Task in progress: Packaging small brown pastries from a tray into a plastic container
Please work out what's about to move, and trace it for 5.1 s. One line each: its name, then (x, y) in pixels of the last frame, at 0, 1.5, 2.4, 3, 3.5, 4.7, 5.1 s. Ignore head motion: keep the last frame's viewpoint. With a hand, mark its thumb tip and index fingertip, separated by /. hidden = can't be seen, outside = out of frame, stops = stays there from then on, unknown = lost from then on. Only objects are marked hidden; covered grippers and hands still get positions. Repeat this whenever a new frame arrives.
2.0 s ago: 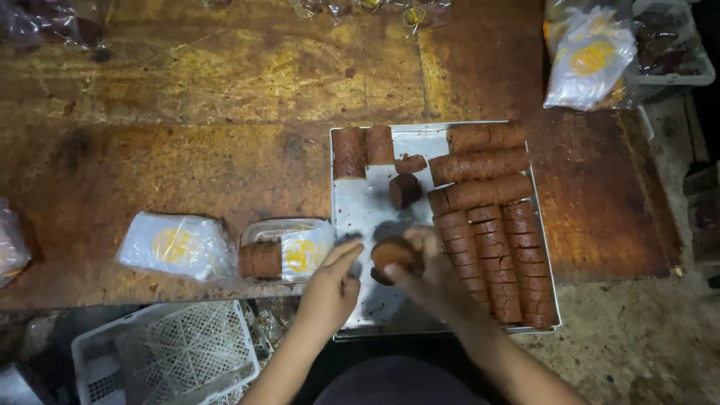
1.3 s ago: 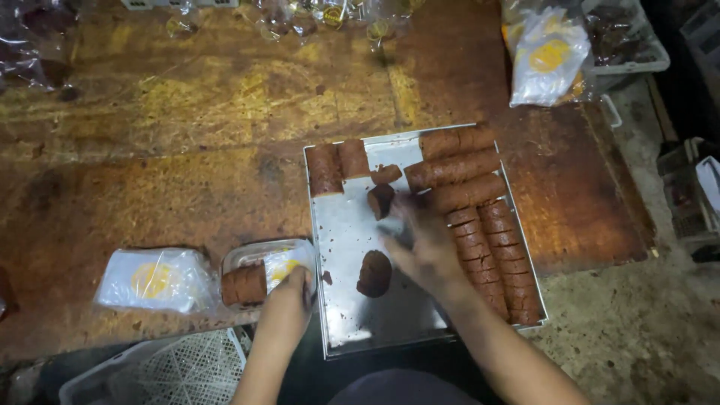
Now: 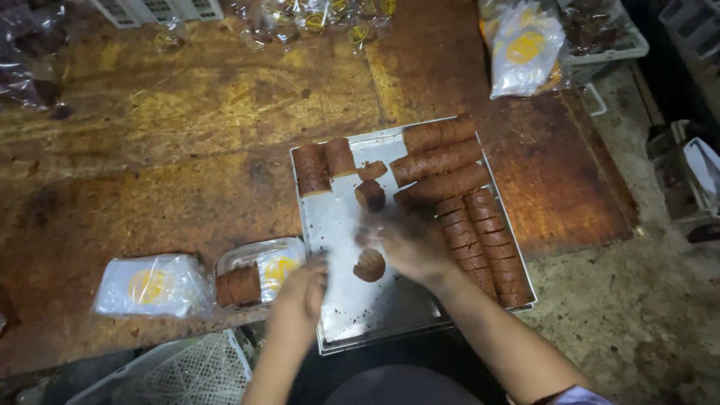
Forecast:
round brown pastry slice: (369, 266) (351, 159) hidden hidden hidden hidden hidden
short brown pastry roll: (311, 169) (311, 169) (330, 255) (332, 261) stops
left hand: (317, 286)/(323, 272) (302, 279)/(304, 263) (289, 283)/(299, 280) (317, 294)/(321, 256) (339, 297)/(350, 277) (332, 288)/(341, 256) (327, 291)/(334, 275)
right hand: (373, 248)/(366, 223) (379, 201)/(354, 173) (328, 239)/(334, 232) (334, 290)/(320, 281) (363, 255)/(352, 249) (349, 257)/(352, 236) (384, 233)/(367, 222)

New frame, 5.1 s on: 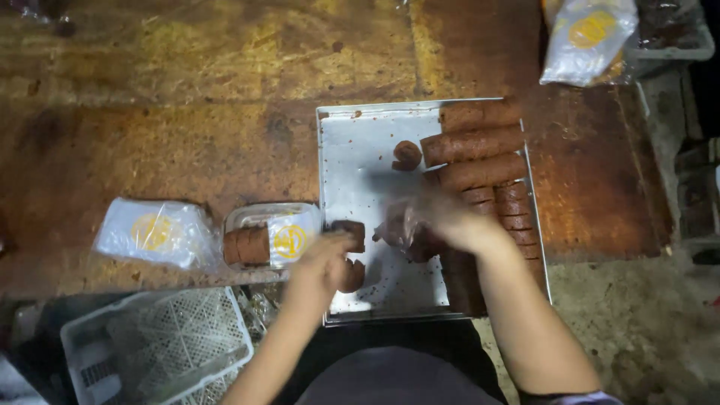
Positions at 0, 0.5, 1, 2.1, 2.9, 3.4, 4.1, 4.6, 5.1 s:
round brown pastry slice: hidden (393, 187) (364, 251) hidden hidden hidden hidden hidden hidden
round brown pastry slice: hidden hidden hidden (383, 265) (355, 238) (384, 257) hidden hidden hidden
round brown pastry slice: hidden hidden hidden hidden hidden (338, 247) (335, 229) (384, 256) hidden
clear bag with yellow logo: hidden (293, 233) (315, 226) (393, 179) hidden hidden hidden hidden hidden
left hand: (342, 265)/(351, 250) (304, 253)/(312, 244) (349, 254)/(354, 221) (341, 259)/(347, 247) (344, 251)/(359, 225) (365, 275)/(374, 256) (323, 248)/(331, 219) (361, 284)/(372, 256) (275, 335)/(285, 351)
right hand: (413, 214)/(394, 199) (386, 195)/(394, 177) (368, 262)/(355, 238) (407, 219)/(402, 200) (370, 242)/(373, 225) (392, 241)/(386, 218) (342, 238)/(351, 216) (393, 240)/(383, 216) (381, 274)/(387, 230)

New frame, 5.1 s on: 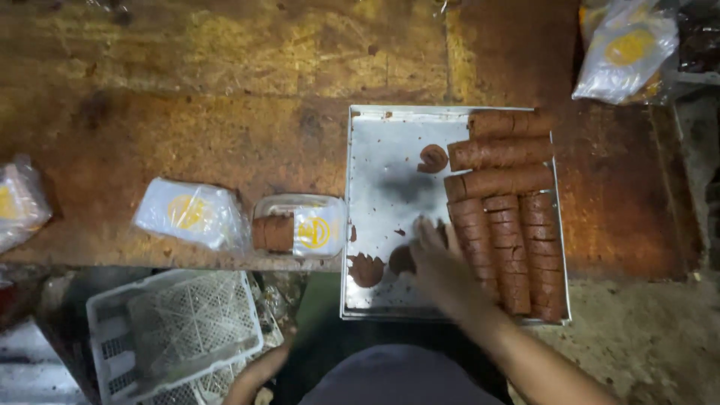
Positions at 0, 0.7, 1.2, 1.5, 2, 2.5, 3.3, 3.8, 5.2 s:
round brown pastry slice: (366, 270) (366, 270) (366, 270) (366, 270) (376, 285) (395, 260) hidden hidden hidden
round brown pastry slice: (403, 261) (436, 235) (380, 241) (396, 171) hidden hidden hidden hidden hidden
round brown pastry slice: hidden hidden hidden hidden (447, 245) (447, 245) (420, 268) (426, 250) hidden
clear bag with yellow logo: (318, 230) (319, 231) (366, 210) (396, 170) hidden hidden hidden hidden hidden
clear bag with yellow logo: hidden hidden hidden hidden hidden (321, 239) (320, 229) (354, 227) hidden
left hand: (291, 328)/(298, 345) (332, 246)/(335, 237) (366, 252)/(377, 225) (348, 247)/(350, 235) (327, 245)/(336, 233) (380, 263)/(386, 231) (324, 240)/(334, 240) (360, 260)/(371, 243) (326, 239)/(331, 238)
right hand: (401, 276)/(410, 233) (437, 247)/(450, 233) (379, 261)/(379, 227) (436, 213)/(441, 188) (380, 299)/(382, 281) (389, 266)/(387, 248) (429, 287)/(409, 261) (431, 258)/(440, 236) (403, 296)/(404, 284)

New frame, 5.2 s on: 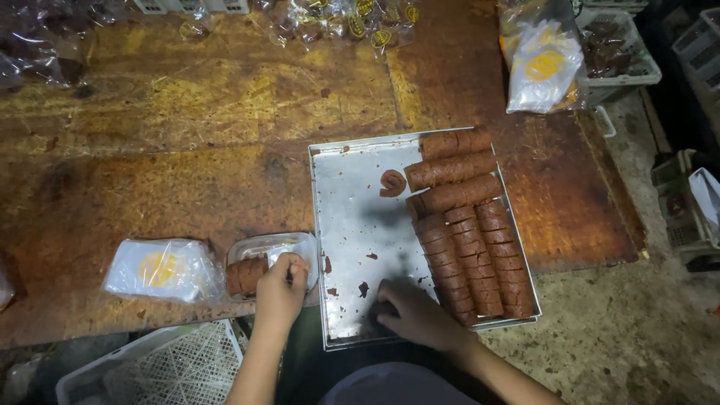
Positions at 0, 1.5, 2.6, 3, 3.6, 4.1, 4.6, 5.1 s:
round brown pastry slice: hidden hidden hidden (388, 227) (375, 273) hidden hidden hidden
round brown pastry slice: hidden hidden hidden hidden (405, 243) (394, 247) (354, 270) (360, 139)
left hand: (300, 270)/(304, 268) (307, 279)/(307, 284) (312, 276)/(311, 268) (309, 282)/(320, 266) (361, 309)/(377, 279) (304, 275)/(313, 269) (347, 285)/(357, 255) (321, 267)/(324, 249)
right hand: (382, 314)/(381, 302) (412, 239)/(427, 221) (409, 220)/(412, 187) (384, 239)/(391, 217) (379, 271)/(369, 239) (393, 254)/(390, 239) (359, 284)/(351, 275) (402, 219)/(405, 183)

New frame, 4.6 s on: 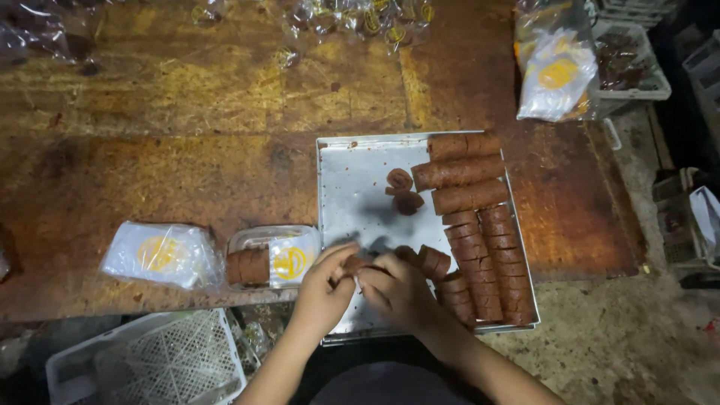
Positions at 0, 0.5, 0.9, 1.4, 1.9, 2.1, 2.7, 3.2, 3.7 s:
round brown pastry slice: (408, 202) (408, 202) (397, 206) (352, 263) hidden hidden hidden hidden hidden
round brown pastry slice: (358, 266) (372, 133) hidden hidden hidden hidden hidden hidden hidden
round brown pastry slice: (405, 258) (405, 258) (405, 258) (405, 258) (405, 258) (397, 258) (365, 268) hidden hidden
round brown pastry slice: (433, 262) (433, 262) (433, 262) (433, 262) (433, 262) (433, 262) (433, 262) (433, 262) (358, 251)
clear bag with yellow logo: hidden hidden hidden hidden (291, 251) (291, 252) (349, 247) hidden hidden
left hand: (348, 280)/(361, 250) (322, 261)/(326, 243) (310, 266)/(314, 263) (342, 273)/(350, 243) (311, 276)/(311, 272) (306, 267)/(309, 272) (350, 291)/(363, 261) (312, 277)/(314, 272) (318, 275)/(337, 252)
right hand: (362, 280)/(354, 270) (408, 217)/(413, 181) (392, 225)/(390, 212) (352, 273)/(346, 253) (426, 251)/(420, 231) (399, 267)/(385, 255) (361, 279)/(360, 255) (436, 264)/(430, 230) (363, 266)/(377, 236)

